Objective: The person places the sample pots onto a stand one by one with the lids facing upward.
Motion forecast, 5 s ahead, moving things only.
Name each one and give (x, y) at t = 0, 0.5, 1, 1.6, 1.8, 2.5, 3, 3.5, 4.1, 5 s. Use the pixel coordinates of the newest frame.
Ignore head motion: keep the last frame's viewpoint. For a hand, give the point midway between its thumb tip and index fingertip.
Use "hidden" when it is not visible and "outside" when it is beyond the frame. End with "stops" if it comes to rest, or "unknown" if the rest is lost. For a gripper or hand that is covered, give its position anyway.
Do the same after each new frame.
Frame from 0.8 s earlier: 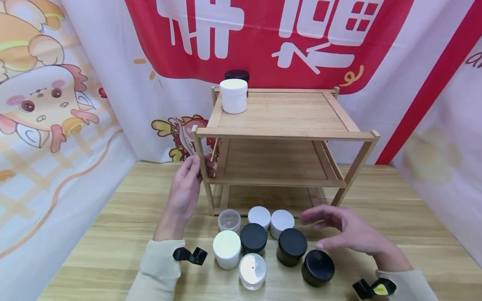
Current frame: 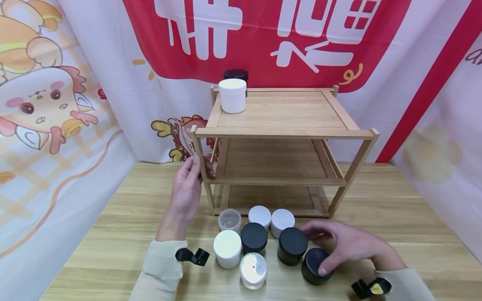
black sample pot: (317, 266) (315, 255) (316, 250) (316, 242) (313, 237) (315, 219) (321, 208) (325, 201) (326, 199) (310, 161)
right hand: (304, 248) (305, 245) (308, 245) (309, 239) (308, 235) (311, 215) (317, 204) (321, 195) (324, 193) (308, 152)

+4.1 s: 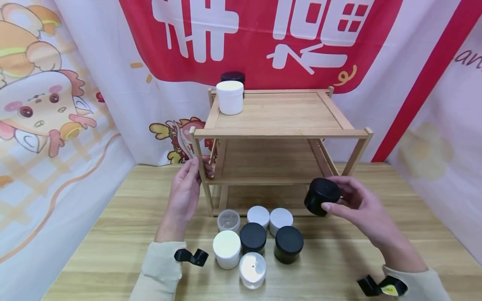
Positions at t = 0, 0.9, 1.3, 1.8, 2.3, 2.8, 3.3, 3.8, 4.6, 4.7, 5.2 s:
black sample pot: (322, 196) (306, 159) (292, 130) (272, 115) (251, 114) (239, 110) (233, 109) (229, 110) stops
right hand: (321, 191) (304, 151) (292, 120) (270, 105) (249, 105) (237, 102) (230, 101) (227, 104) (238, 92) (243, 90) (270, 107)

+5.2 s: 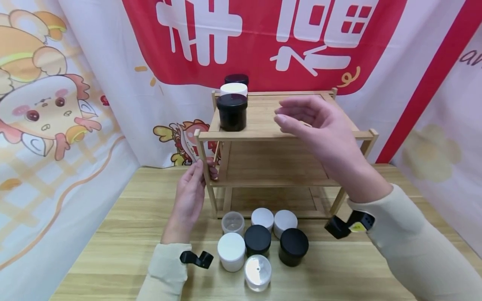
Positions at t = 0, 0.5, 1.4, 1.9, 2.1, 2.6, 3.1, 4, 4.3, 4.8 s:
right hand: (275, 110) (301, 143) (300, 201) (294, 208) (291, 211) (288, 214) (287, 215) (283, 221) stops

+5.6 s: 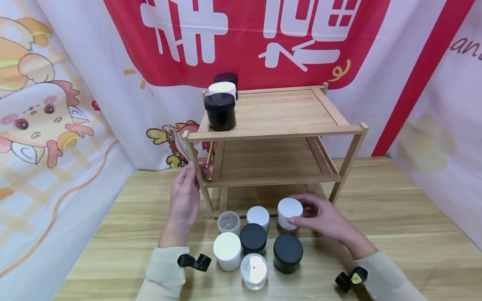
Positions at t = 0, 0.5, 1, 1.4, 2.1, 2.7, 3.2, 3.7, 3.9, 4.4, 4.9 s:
white sample pot: (290, 213) (293, 207) (297, 204) (303, 203) (297, 189) (292, 171) (285, 163) (279, 154) (278, 151) (277, 126) (270, 110)
right hand: (286, 208) (290, 201) (293, 198) (298, 194) (293, 181) (288, 164) (281, 156) (275, 148) (274, 144) (273, 117) (266, 102)

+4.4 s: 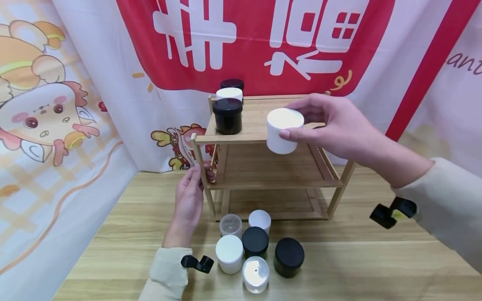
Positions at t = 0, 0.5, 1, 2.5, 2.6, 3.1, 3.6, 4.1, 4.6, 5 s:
white sample pot: (284, 130) (277, 115) (268, 106) (259, 93) stops
right hand: (280, 122) (272, 107) (262, 100) (256, 86) (257, 86) (259, 88) (258, 90) (260, 90) (276, 83) (285, 100)

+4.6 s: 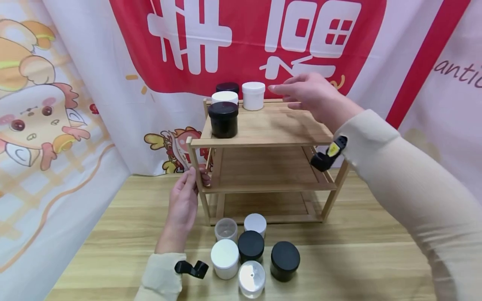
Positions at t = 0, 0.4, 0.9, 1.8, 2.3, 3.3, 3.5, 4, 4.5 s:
right hand: (272, 87) (281, 103) (298, 123) (300, 181) (292, 209) (282, 245) (280, 247) (280, 256) (280, 254)

